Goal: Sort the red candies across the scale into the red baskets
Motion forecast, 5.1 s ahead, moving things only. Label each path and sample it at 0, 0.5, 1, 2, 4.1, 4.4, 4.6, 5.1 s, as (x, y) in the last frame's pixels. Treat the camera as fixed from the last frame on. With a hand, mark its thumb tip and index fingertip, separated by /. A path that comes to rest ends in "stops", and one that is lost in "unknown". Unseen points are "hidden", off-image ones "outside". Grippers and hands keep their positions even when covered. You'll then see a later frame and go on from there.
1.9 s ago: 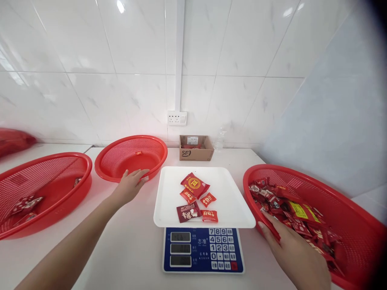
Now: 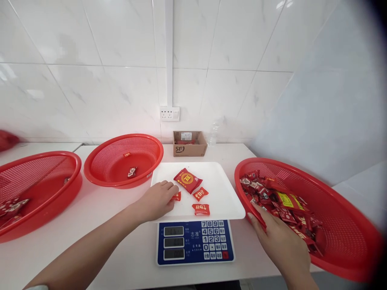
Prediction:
small orange-red candy: (177, 196) (168, 184) hidden hidden hidden hidden hidden hidden
left hand: (171, 200)/(175, 198) (163, 185)/(171, 181) (165, 173)/(170, 167) (165, 168)/(167, 160) unknown
right hand: (254, 213)/(255, 205) (253, 214)/(253, 204) (254, 214)/(253, 205) (252, 214)/(253, 205) (254, 214)/(253, 205) (257, 213)/(252, 200) (267, 215)/(256, 201) (255, 199)/(259, 198)

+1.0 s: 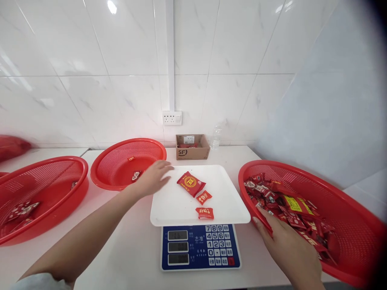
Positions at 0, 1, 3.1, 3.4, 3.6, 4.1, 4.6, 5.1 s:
large red square packet: hidden hidden hidden hidden hidden hidden (261, 183) (189, 193)
right hand: (260, 218)/(259, 209) (258, 218)/(259, 209) (260, 218)/(260, 209) (263, 217)/(258, 204) (274, 219)/(262, 205) (262, 203)/(265, 202) (254, 189)/(251, 172) (186, 202)/(187, 176)

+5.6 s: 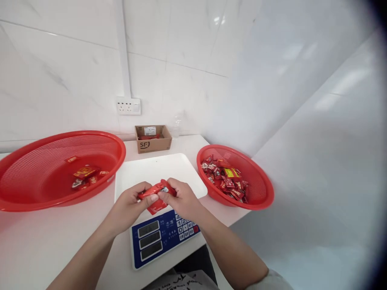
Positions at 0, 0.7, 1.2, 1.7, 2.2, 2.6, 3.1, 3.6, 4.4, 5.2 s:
large red square packet: (157, 196) (140, 172) (141, 182) (141, 185) (144, 186) (149, 185) (149, 180) stops
red candy with white label: hidden hidden hidden hidden hidden (191, 173) (171, 184) stops
left hand: (160, 193)/(157, 198) (141, 174)/(138, 169) (138, 176)/(138, 171) (140, 178)/(140, 173) (144, 177)/(145, 175) (147, 183)/(145, 168) (151, 194)/(156, 189) (154, 192)/(159, 185) (152, 189)/(155, 183) (151, 189)/(153, 184)
right hand: (158, 192)/(170, 196) (218, 187)/(211, 181) (215, 187)/(215, 185) (209, 181)/(209, 177) (209, 175)/(210, 172) (194, 167)/(190, 161) (174, 192)/(164, 187) (175, 182)/(168, 169) (222, 187)/(218, 172) (229, 187)/(225, 186)

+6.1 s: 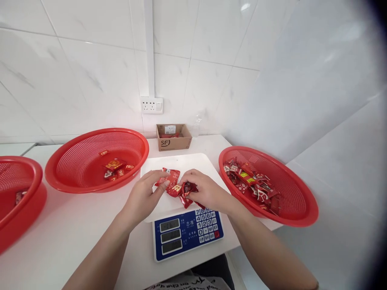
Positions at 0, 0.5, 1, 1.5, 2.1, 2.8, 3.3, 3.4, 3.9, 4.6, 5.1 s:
large red square packet: (171, 177) (171, 177) (171, 177) (171, 177) (171, 177) (171, 177) (171, 177) (171, 177) (171, 177) (178, 173) (179, 171)
red candy with yellow print: (175, 190) (181, 191) (174, 202) (174, 202) (174, 202) (173, 198) (172, 194) (173, 194) (174, 194) stops
long dark red candy with white print: (189, 189) (209, 193) (206, 205) (184, 251) (188, 258) (221, 241) (223, 244) (223, 244) (225, 246) (224, 243) (224, 230)
slim red candy packet: hidden (206, 179) (208, 191) (224, 240) (210, 250) (242, 230) (245, 233) (245, 233) (248, 236) (247, 233) (239, 225)
left hand: (168, 180)/(170, 177) (176, 193)/(186, 188) (181, 219)/(182, 200) (194, 239)/(196, 234) (194, 270)/(193, 226) (189, 244)/(192, 202) (179, 222)/(180, 197) (183, 222)/(186, 194) (204, 209)/(199, 184) (180, 162)/(173, 154) (180, 163)/(174, 163)
right hand: (192, 194)/(181, 189) (199, 181)/(200, 174) (199, 192)/(202, 185) (208, 241)/(213, 231) (201, 270)/(195, 254) (230, 227)/(223, 233) unknown

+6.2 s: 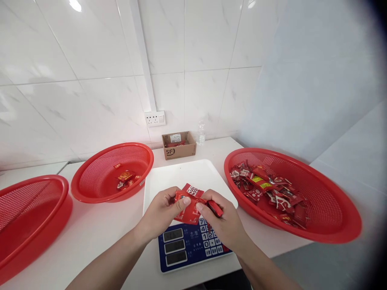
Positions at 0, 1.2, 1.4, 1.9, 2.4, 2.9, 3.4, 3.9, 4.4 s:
large red square packet: (189, 209) (188, 216) (184, 215) (190, 198) (185, 201) (184, 203) (171, 184) stops
long dark red candy with white print: hidden (209, 234) (207, 235) (209, 222) (205, 232) (204, 245) (219, 243) hidden hidden
slim red candy packet: (215, 209) (212, 212) (210, 215) (217, 202) (208, 211) (203, 223) (218, 218) (215, 212) (201, 198)
left hand: (192, 197)/(189, 204) (193, 201)/(190, 205) (193, 201)/(186, 207) (189, 206)/(190, 214) (184, 202)/(185, 217) (185, 210)/(187, 213) (176, 195)/(176, 185) (189, 217)/(190, 199) (181, 211)/(181, 194)
right hand: (198, 203)/(202, 211) (195, 206)/(199, 216) (192, 209)/(196, 218) (199, 198)/(195, 201) (189, 210)/(183, 207) (184, 225)/(180, 224) (201, 214)/(198, 216) (203, 206)/(198, 205) (199, 199)/(188, 193)

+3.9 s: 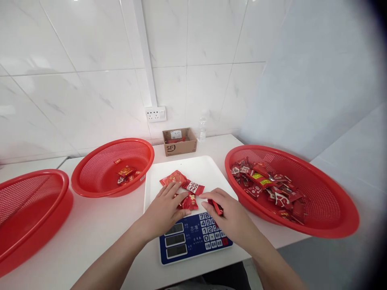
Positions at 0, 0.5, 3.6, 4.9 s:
red plastic basket: (30, 216) (30, 216) (110, 163) (114, 167)
slim red candy packet: (216, 207) (201, 194) (243, 218) (243, 220)
left hand: (190, 211)/(190, 194) (181, 206)/(181, 189) (120, 181)/(122, 177) (129, 163)/(130, 158)
right hand: (205, 201)/(199, 200) (200, 194)/(189, 188) (226, 212)/(222, 209) (226, 213)/(221, 211)

